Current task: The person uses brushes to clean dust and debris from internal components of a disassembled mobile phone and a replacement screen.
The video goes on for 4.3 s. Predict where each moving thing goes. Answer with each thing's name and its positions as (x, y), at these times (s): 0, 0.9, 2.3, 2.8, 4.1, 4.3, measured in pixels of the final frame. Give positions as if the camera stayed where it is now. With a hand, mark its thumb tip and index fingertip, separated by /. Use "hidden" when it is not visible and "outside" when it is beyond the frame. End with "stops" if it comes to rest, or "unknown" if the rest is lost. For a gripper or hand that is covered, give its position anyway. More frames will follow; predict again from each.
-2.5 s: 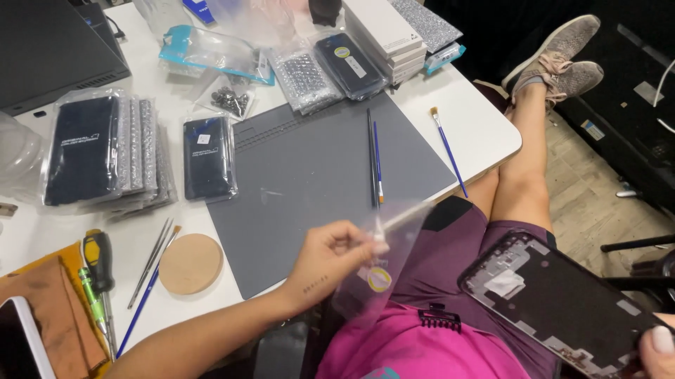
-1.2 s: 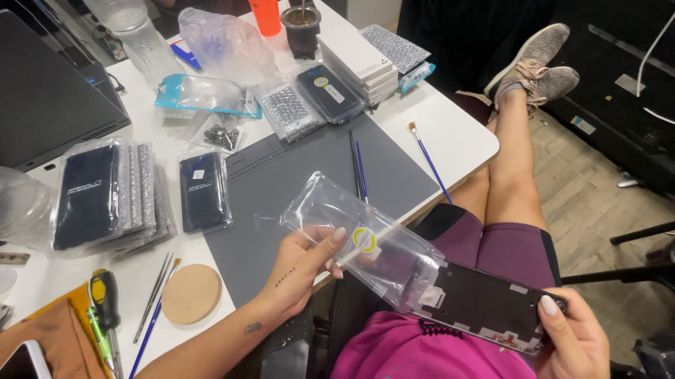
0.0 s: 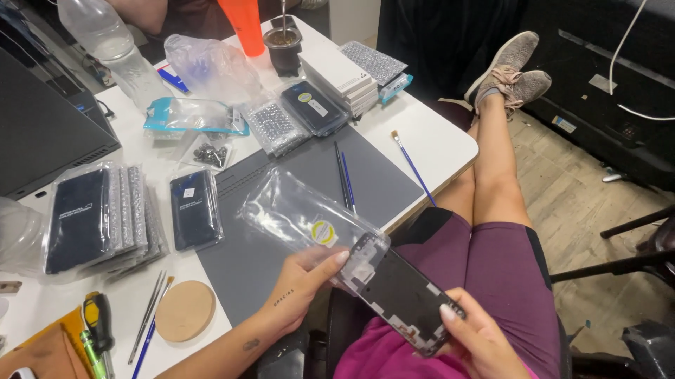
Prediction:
black phone screen with silver tabs on its back: (401, 295) (396, 343) (388, 287) (372, 290) (170, 204) (172, 205)
clear plastic sleeve with round yellow sticker: (311, 226) (385, 302) (386, 286) (376, 291) (171, 206) (173, 207)
left hand: (344, 256)/(355, 253) (399, 348)/(412, 332) (368, 290)/(379, 290) (371, 302)/(382, 287) (216, 191)/(180, 191) (237, 205)/(177, 193)
right hand: (440, 311)/(436, 311) (414, 333)/(401, 318) (437, 320)/(417, 295) (439, 309)/(432, 289) unknown

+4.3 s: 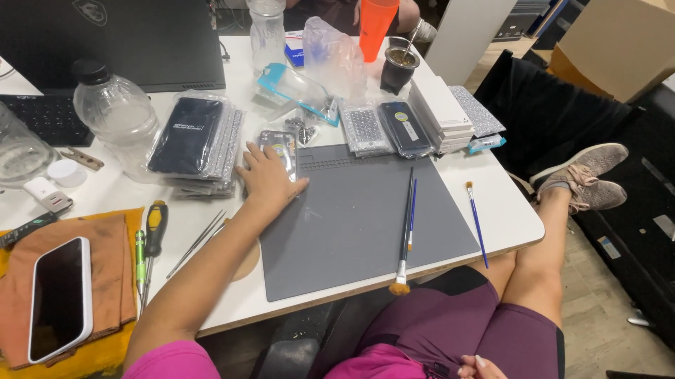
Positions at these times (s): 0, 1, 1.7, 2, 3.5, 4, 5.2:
black phone screen with silver tabs on its back: (278, 158) (261, 176) stops
clear plastic sleeve with round yellow sticker: (278, 160) (262, 176) stops
phone screen with orange flex cable: (405, 127) (409, 138) (412, 130) (455, 235) (446, 316) (441, 316) (467, 303)
clear plastic sleeve with blue strip and yellow label: (405, 127) (409, 138) (411, 129) (454, 237) (398, 135) (329, 179) (329, 179)
left hand: (308, 182)/(263, 148) (427, 157)/(414, 114) (396, 117)/(404, 108) (455, 177)/(459, 183) (375, 113)/(385, 99) (390, 145)/(366, 138) (518, 290)/(485, 288)
right hand: (480, 359)/(462, 354) outside outside/(478, 376) (514, 343)/(503, 321) (469, 346)/(467, 331) (471, 351)/(467, 329) (466, 358)/(445, 353)

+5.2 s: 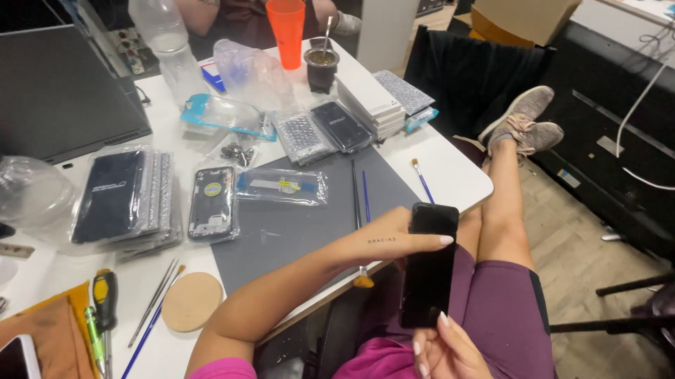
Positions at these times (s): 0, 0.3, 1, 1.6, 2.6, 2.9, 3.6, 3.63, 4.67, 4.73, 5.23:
phone screen with orange flex cable: (429, 266) (442, 256) (413, 226) (357, 186) (380, 213) (388, 246) (406, 304) (408, 306) (484, 300) (487, 303) (461, 306)
blue-handled flat brush: (366, 198) (366, 198) (366, 198) (366, 198) (450, 229) (482, 241) (510, 352) (504, 360) (509, 349) (511, 351) (477, 349)
left hand: (450, 240)/(427, 247) (462, 266)/(456, 236) (423, 176)/(469, 214) (382, 153)/(380, 152) (400, 171)/(395, 183) (424, 214)/(439, 204) (450, 272)/(430, 271) (450, 273)/(432, 270) (448, 238)/(430, 270) (451, 243)/(427, 273) (435, 365)/(479, 297)
right hand: (441, 317)/(422, 318) (443, 312)/(434, 293) (402, 342)/(391, 334) (356, 248)/(375, 250) (365, 195)/(371, 196) (450, 238)/(453, 241) (527, 362)/(502, 348) (510, 366)/(490, 353) (492, 336)/(496, 299) (495, 335)/(497, 299) (488, 316)/(499, 332)

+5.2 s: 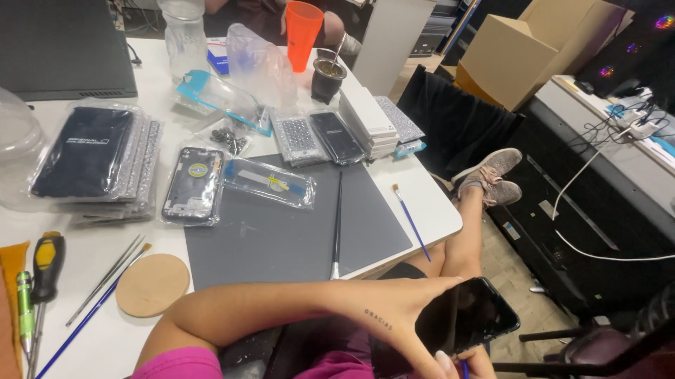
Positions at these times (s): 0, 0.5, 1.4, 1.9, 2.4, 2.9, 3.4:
blue-handled flat brush: (465, 368) (469, 368) outside outside outside outside outside
left hand: (445, 377)/(477, 318) (435, 375)/(473, 315) (463, 369)/(483, 305) (463, 367)/(484, 303) (464, 372)/(478, 316) (458, 367)/(481, 303) (458, 364)/(480, 307)
right hand: (461, 340)/(470, 357) (448, 351)/(437, 356) outside outside outside outside outside

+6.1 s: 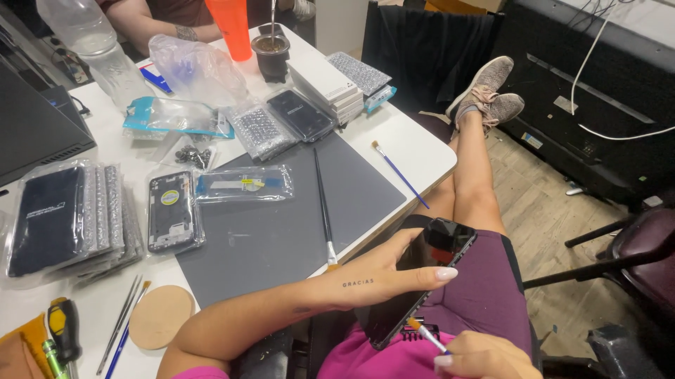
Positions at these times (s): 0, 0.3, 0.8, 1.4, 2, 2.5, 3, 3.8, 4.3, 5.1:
phone screen with orange flex cable: (416, 282) (419, 273) (419, 263) (422, 272) (425, 290) (418, 296) (418, 315) (421, 315) (422, 318) (421, 323)
blue-handled flat brush: (447, 353) (438, 349) (434, 342) (506, 325) (491, 356) (467, 354) (468, 374) (457, 377) (478, 361) (501, 358)
left hand: (447, 271)/(440, 231) (448, 277)/(433, 221) (444, 283)/(423, 208) (451, 309)/(434, 222) (416, 334)/(452, 259) (415, 339)/(452, 265) (418, 376)/(452, 287) (425, 372)/(459, 289) (426, 373)/(458, 292) (422, 377)/(460, 297)
right hand: (457, 369)/(437, 362) (448, 359)/(429, 357) (456, 347)/(429, 357) (571, 352)/(498, 329) outside/(479, 366) (461, 343)/(456, 357) (477, 365)/outside outside outside/(471, 375) outside/(494, 366)

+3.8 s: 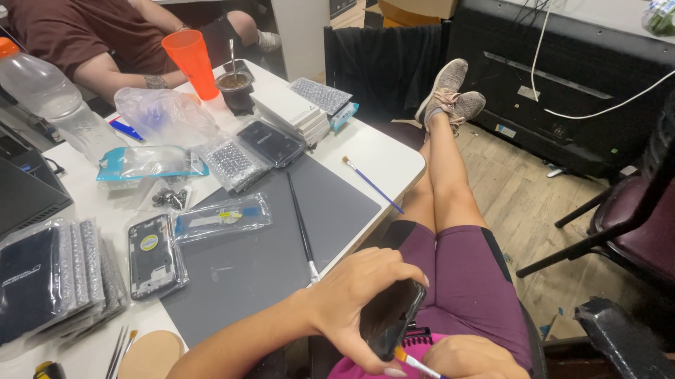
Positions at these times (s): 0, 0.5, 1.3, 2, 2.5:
phone screen with orange flex cable: (390, 318) (391, 321) (391, 326) (393, 339) (377, 297)
blue-handled flat brush: (433, 374) (456, 354) (468, 347) (508, 338) (459, 325)
left hand: (400, 374)/(423, 287) (400, 374)/(422, 290) (398, 378)/(425, 295) outside/(428, 308) (409, 360)/(420, 269)
right hand: outside outside/(451, 370) outside/(463, 357) (537, 375)/(481, 338) (416, 318)/(452, 328)

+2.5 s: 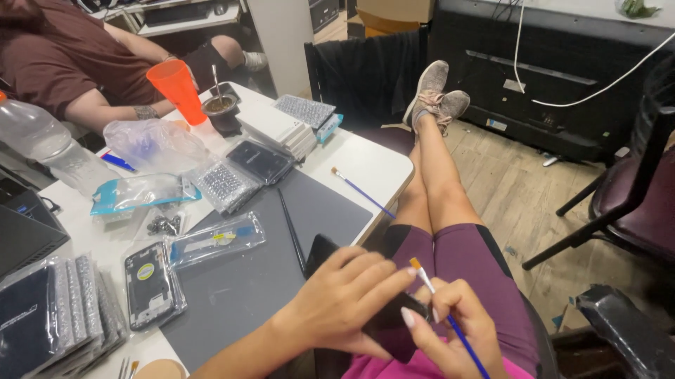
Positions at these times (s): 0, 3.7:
phone screen with orange flex cable: (369, 300) (349, 289)
blue-handled flat brush: (452, 321) (435, 316)
left hand: (402, 360)/(408, 269) (362, 271)/(387, 247)
right hand: (411, 317)/(446, 324) (443, 333)/(426, 324)

